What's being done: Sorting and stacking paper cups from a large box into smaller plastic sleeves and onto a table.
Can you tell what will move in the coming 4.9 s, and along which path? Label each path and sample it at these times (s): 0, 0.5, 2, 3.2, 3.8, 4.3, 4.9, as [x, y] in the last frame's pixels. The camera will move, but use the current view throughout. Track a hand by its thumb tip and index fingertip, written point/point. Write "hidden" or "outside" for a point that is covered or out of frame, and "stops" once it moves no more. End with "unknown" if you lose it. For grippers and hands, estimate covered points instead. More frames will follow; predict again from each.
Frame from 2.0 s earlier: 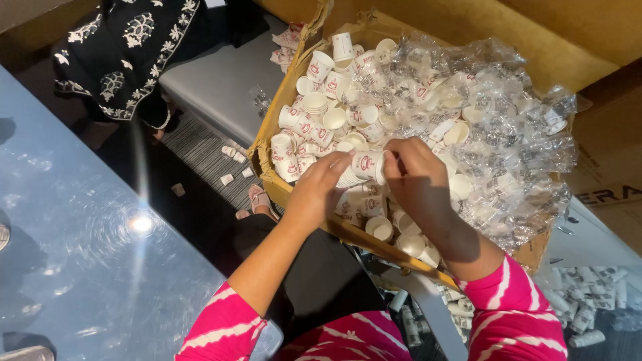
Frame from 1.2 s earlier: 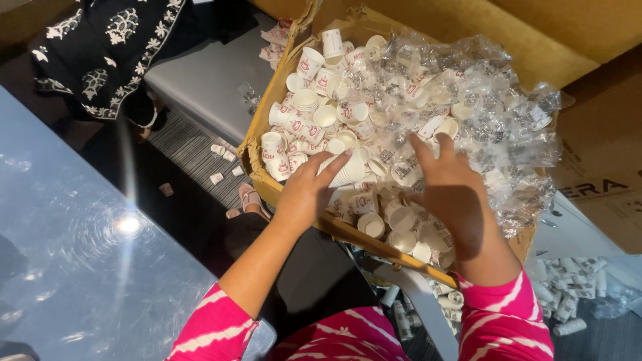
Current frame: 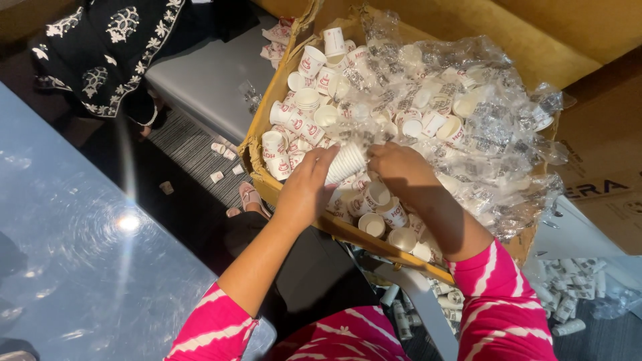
stack of white paper cups: [341, 166] [332, 165] [324, 159] [334, 163] [339, 169] [344, 168] [338, 173]
white paper cup with red print: hidden [366, 138] [331, 148] hidden hidden hidden hidden
white paper cup with red print: hidden hidden hidden hidden hidden [384, 196] [364, 157]
left hand: [333, 188]/[335, 147] [330, 187]/[323, 145] [329, 173]/[312, 141] [335, 185]/[326, 143] [334, 191]/[340, 151] [338, 194]/[344, 150] [336, 196]/[342, 147]
right hand: [381, 169]/[372, 169] [372, 152]/[374, 146] [342, 201]/[334, 193] [365, 180]/[357, 170] [371, 182]/[348, 168] [389, 202]/[376, 195] [380, 178]/[371, 169]

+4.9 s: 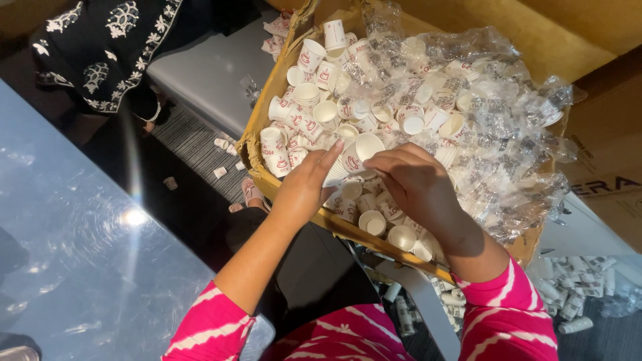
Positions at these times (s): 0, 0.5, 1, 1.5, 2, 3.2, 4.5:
stack of white paper cups: [337, 169] [338, 173] [340, 169] [328, 157] [329, 157] [340, 162] [312, 149]
white paper cup with red print: [362, 152] [361, 161] [350, 154] [329, 136] [331, 137] hidden hidden
white paper cup with red print: hidden hidden hidden hidden [367, 205] [351, 150] hidden
left hand: [335, 193]/[340, 143] [335, 197]/[342, 147] [336, 200]/[335, 141] [341, 189]/[306, 125] [341, 189]/[308, 126] [334, 188]/[328, 138] [325, 172]/[290, 138]
right hand: [379, 174]/[370, 165] [382, 162]/[377, 153] [362, 187]/[358, 171] [369, 217]/[367, 216] [365, 205]/[364, 206] [356, 177]/[346, 173] [329, 190]/[311, 165]

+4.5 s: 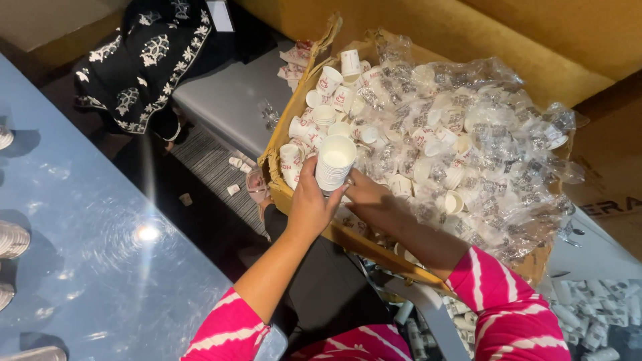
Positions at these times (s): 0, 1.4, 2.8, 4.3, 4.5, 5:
stack of white paper cups: [334, 166] [356, 187] [356, 169] [133, 212] [141, 214] [199, 192]
clear plastic sleeve: hidden hidden [254, 224] outside outside outside
left hand: [346, 188]/[315, 156] [355, 222]/[336, 153] [214, 229]/[212, 223] [79, 343]/[74, 331] [83, 345]/[76, 341] [91, 353]/[86, 346]
right hand: [348, 206]/[331, 181] [355, 208]/[388, 135] [348, 203]/[414, 98] [135, 252]/[144, 124] [134, 241]/[160, 123] [194, 210]/[219, 132]

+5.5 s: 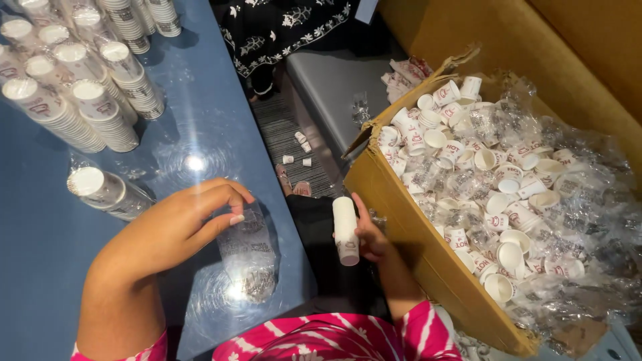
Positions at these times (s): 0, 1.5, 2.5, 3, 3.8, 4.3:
stack of white paper cups: [346, 230] [326, 259] [258, 150] [220, 149] [250, 137] [250, 146]
clear plastic sleeve: [248, 251] [427, 202] hidden hidden hidden hidden
clear plastic sleeve: hidden hidden [205, 244] [209, 226] [197, 259] [199, 275]
left hand: [236, 220]/[234, 214] [433, 178]/[437, 161] [190, 204]/[194, 187] [205, 213]/[208, 196] [208, 227]/[204, 214] [210, 226]/[202, 215]
right hand: [357, 230]/[352, 193] [332, 258]/[328, 217] [269, 161]/[288, 83] [232, 141]/[245, 94] [246, 149]/[302, 90] [250, 159]/[302, 95]

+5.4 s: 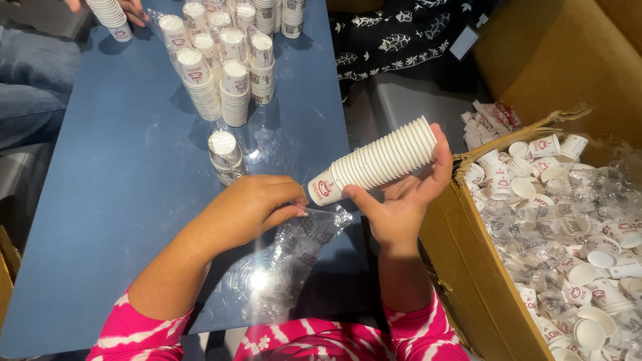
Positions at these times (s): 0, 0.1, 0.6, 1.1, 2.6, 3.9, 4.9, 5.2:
stack of white paper cups: [374, 162] [372, 163] [364, 176] [363, 186] [352, 188] [322, 211] [310, 214] [317, 220]
clear plastic sleeve: [291, 256] [298, 256] [296, 247] [294, 233] [299, 220] [283, 274] [297, 234] [314, 230]
left hand: [303, 214]/[297, 205] [303, 217]/[302, 206] [300, 219]/[298, 210] [312, 223]/[303, 216] [330, 228]/[306, 186] [330, 240]/[313, 228] [317, 223]/[298, 208] [319, 223]/[301, 209]
right hand: [348, 187]/[439, 143] [347, 191]/[439, 149] [332, 211]/[419, 165] [336, 209]/[431, 193] [358, 213]/[417, 183] [326, 238]/[358, 184] [344, 200]/[347, 188] [351, 198]/[358, 189]

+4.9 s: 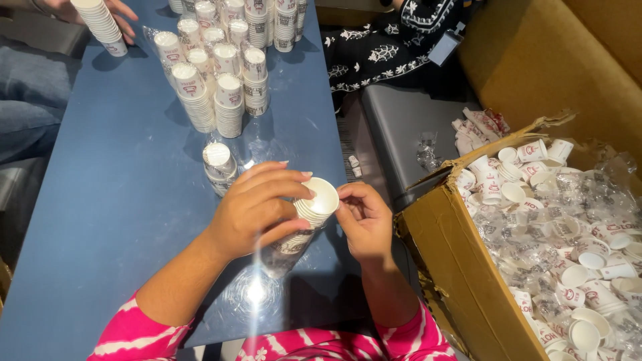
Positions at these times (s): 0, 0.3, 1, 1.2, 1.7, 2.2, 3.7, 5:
stack of white paper cups: [303, 221] [311, 226] [312, 234] [309, 238] [297, 221] [314, 248] [303, 196] [251, 160]
clear plastic sleeve: [291, 241] [308, 236] [312, 234] [310, 236] [297, 221] [314, 248] [304, 196] [251, 157]
left hand: [310, 229]/[291, 215] [312, 229]/[294, 215] [314, 238]/[295, 216] [317, 234]/[299, 215] [308, 201]/[293, 192] [304, 226]/[313, 197] [319, 218]/[309, 181] [234, 182]/[206, 164]
right hand: [336, 206]/[339, 194] [343, 204]/[349, 194] [347, 206]/[340, 205] [351, 199]/[348, 193] [306, 231]/[334, 197] [340, 218]/[348, 208] [311, 180]/[302, 171] [249, 186]/[263, 167]

